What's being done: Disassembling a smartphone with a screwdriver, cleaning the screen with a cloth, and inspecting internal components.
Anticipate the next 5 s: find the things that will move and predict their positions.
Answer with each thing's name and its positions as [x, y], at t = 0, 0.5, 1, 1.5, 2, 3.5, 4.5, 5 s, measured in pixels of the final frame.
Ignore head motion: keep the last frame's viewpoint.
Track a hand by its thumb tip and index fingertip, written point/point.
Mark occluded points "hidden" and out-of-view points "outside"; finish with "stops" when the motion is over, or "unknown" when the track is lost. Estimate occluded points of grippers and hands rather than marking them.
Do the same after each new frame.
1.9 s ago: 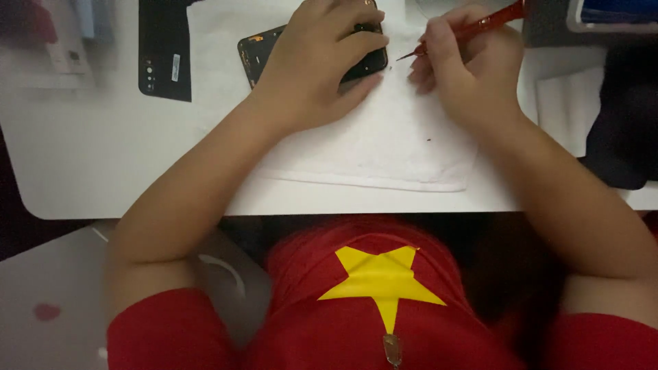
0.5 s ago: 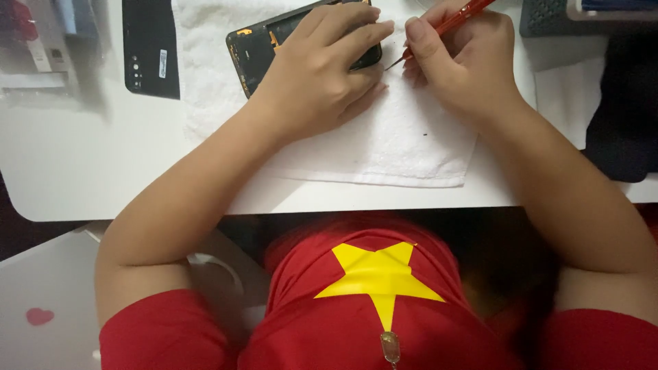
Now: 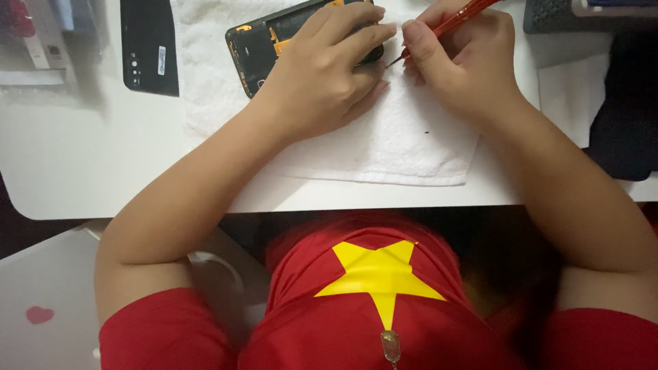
red precision screwdriver: [449, 24] [449, 26] [448, 28] [443, 29] [448, 22] [460, 12] [456, 24] [453, 25]
left hand: [390, 68]/[356, 73] [390, 69]/[366, 70] [385, 66]/[361, 69] [387, 57]/[355, 74] [391, 71]/[371, 75] [386, 47]/[372, 53] [380, 29]/[375, 40] [367, 33]/[374, 42]
right hand: [405, 22]/[409, 55] [400, 27]/[407, 52] [404, 36]/[402, 55] [397, 34]/[401, 51] [400, 27]/[403, 51] outside/[423, 34] [411, 19]/[410, 44] [409, 17]/[409, 48]

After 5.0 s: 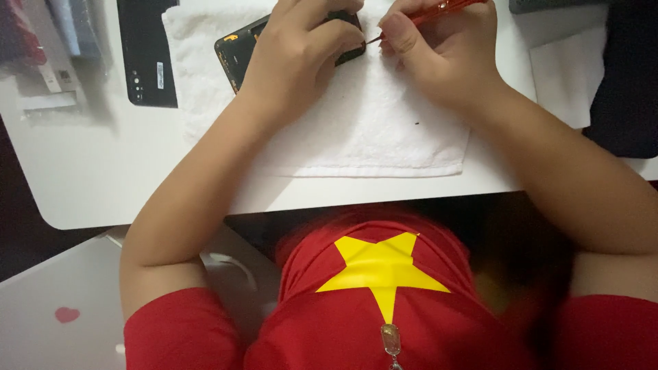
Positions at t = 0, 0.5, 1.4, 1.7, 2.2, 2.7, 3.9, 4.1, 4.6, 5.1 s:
red precision screwdriver: [430, 14] [425, 16] [423, 14] [424, 15] [426, 21] [426, 22] [375, 16] [355, 10] [364, 23] hidden
left hand: [346, 31]/[353, 39] [353, 23]/[351, 36] [346, 23]/[348, 38] [348, 24]/[348, 38] [348, 21]/[347, 39] [350, 26]/[350, 38] [388, 32]/[362, 26] [355, 22]/[354, 29] [359, 30]/[342, 47] [352, 40]/[353, 27]
right hand: [384, 11]/[390, 41] [378, 16]/[383, 38] [378, 16]/[383, 34] [378, 16]/[382, 36] [377, 22]/[381, 42] [375, 25]/[380, 41] [363, 25]/[397, 44] [364, 63]/outside [343, 13]/[398, 15] outside/[393, 14]

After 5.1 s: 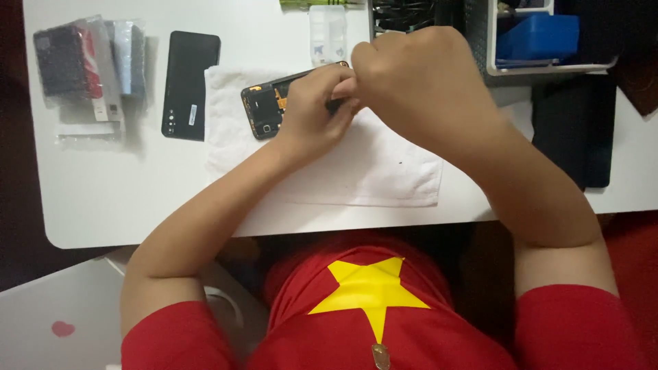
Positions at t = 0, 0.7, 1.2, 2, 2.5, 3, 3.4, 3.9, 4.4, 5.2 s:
red precision screwdriver: hidden hidden hidden [344, 88] [356, 74] [424, 71] [380, 75] [393, 72] [411, 68] [411, 68]
dark phone back cover: [190, 85] [190, 85] [190, 85] [190, 85] [190, 85] [198, 75] [203, 33] [243, 58] [305, 99] [308, 93]
left hand: [356, 96]/[358, 88] [332, 108]/[338, 112] [342, 106]/[346, 116] [335, 100]/[331, 110] [275, 47]/[262, 38] [232, 58]/[164, 40] [199, 18]/[197, 34] [255, 59]/[258, 15] [378, 103]/[335, 39] [326, 126]/[314, 81]
right hand: [370, 69]/[388, 80] [393, 89]/[374, 87] [387, 94]/[377, 95] [339, 92]/[383, 92] [352, 81]/[383, 58] [410, 48]/[442, 57] [378, 86]/[386, 67] [388, 69]/[380, 66] [366, 77]/[364, 68] [346, 109]/[336, 69]

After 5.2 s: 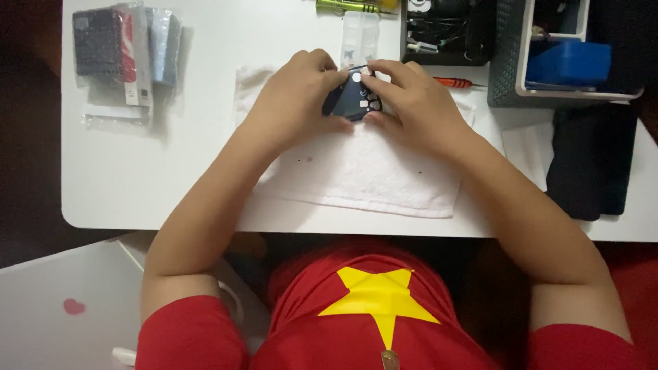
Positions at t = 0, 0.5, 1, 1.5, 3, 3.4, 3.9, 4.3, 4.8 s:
black smartphone: [331, 99] [329, 98] [360, 80] [379, 70] [407, 104] [402, 106] [400, 111] [411, 117] [413, 122]
left hand: [349, 130]/[342, 85] [319, 114]/[322, 104] [353, 86]/[347, 73] [345, 76]/[343, 74] [395, 165]/[400, 72] [406, 147]/[382, 78] [387, 116]/[381, 110] [378, 117]/[375, 111] [387, 132]/[379, 119]
right hand: [369, 115]/[364, 75] [381, 90]/[365, 79] [392, 85]/[401, 67] [407, 86]/[413, 65] [397, 141]/[437, 46] [415, 118]/[423, 80] [419, 120]/[418, 105] [480, 152]/[492, 128] [470, 168]/[479, 150]

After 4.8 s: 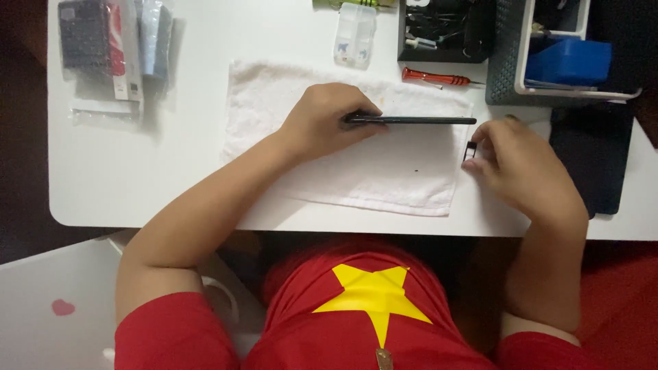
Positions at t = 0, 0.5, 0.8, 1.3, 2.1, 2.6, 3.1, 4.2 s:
black smartphone: [409, 120] [409, 109] [406, 110] [401, 111] [398, 110] [396, 110] [392, 110] [382, 103]
black SIM card tray: [470, 152] [441, 134] [420, 122] [375, 94] [373, 96] [373, 95] [370, 97] hidden
left hand: [383, 129]/[375, 116] [384, 120]/[373, 110] [381, 119]/[375, 111] [383, 120]/[371, 109] [379, 120]/[370, 107] [378, 120]/[374, 107] [375, 117]/[381, 111] [363, 82]/[370, 78]
right hand: [466, 166]/[475, 148] [470, 136]/[451, 118] [391, 105]/[393, 94] [368, 87]/[373, 81] [378, 84]/[380, 85] [381, 81]/[381, 85] [377, 88]/[378, 91] [415, 68]/[397, 54]

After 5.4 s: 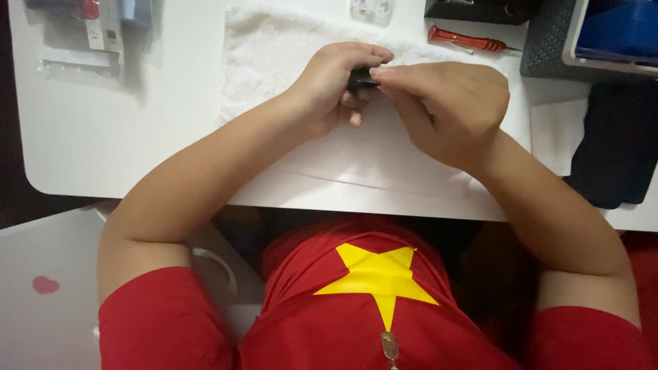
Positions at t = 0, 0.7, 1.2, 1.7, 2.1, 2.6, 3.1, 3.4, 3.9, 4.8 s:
black smartphone: [411, 84] [420, 85] [416, 82] [416, 82] [423, 85] [424, 82] [434, 95] [385, 19] outside [352, 41]
dark phone back cover: hidden hidden hidden hidden hidden hidden [434, 98] [385, 19] outside [352, 41]
left hand: [378, 60]/[390, 59] [376, 58]/[394, 57] [377, 54]/[385, 65] [379, 49]/[401, 52] [370, 38]/[391, 47] [402, 95]/[398, 88] [415, 116]/[410, 106] [369, 38]/[372, 32] [385, 38]/[371, 69] outside
right hand: [388, 80]/[382, 77] [373, 114]/[366, 97] [359, 84]/[355, 73] [380, 85]/[376, 72] [370, 93]/[365, 73] [409, 83]/[409, 68] [486, 63]/[472, 68] [401, 81]/[424, 97] [409, 70]/[398, 107] [359, 93]/[380, 53]

